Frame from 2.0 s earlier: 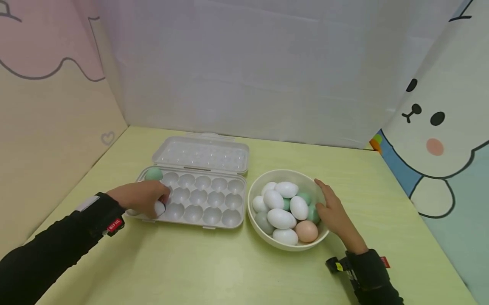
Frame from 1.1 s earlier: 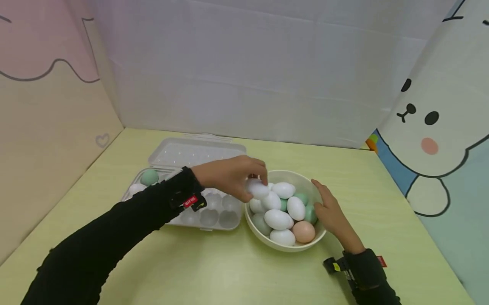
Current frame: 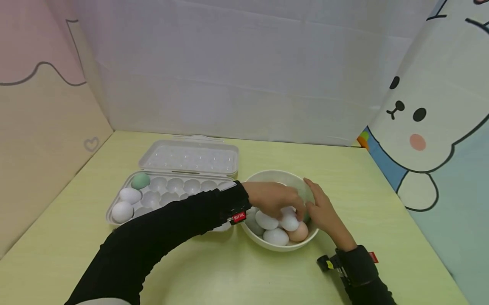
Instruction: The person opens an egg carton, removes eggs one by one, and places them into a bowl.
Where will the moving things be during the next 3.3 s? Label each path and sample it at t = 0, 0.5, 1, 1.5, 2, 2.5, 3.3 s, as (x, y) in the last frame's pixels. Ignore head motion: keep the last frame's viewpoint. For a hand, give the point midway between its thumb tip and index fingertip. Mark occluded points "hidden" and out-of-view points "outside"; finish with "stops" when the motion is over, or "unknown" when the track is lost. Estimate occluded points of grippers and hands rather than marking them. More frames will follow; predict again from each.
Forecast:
green egg: (141, 181) (141, 181) (141, 181) (141, 180) (141, 180) (201, 177) hidden
left hand: (287, 220) (259, 198) (183, 177) (145, 180) (143, 180) (202, 179) unknown

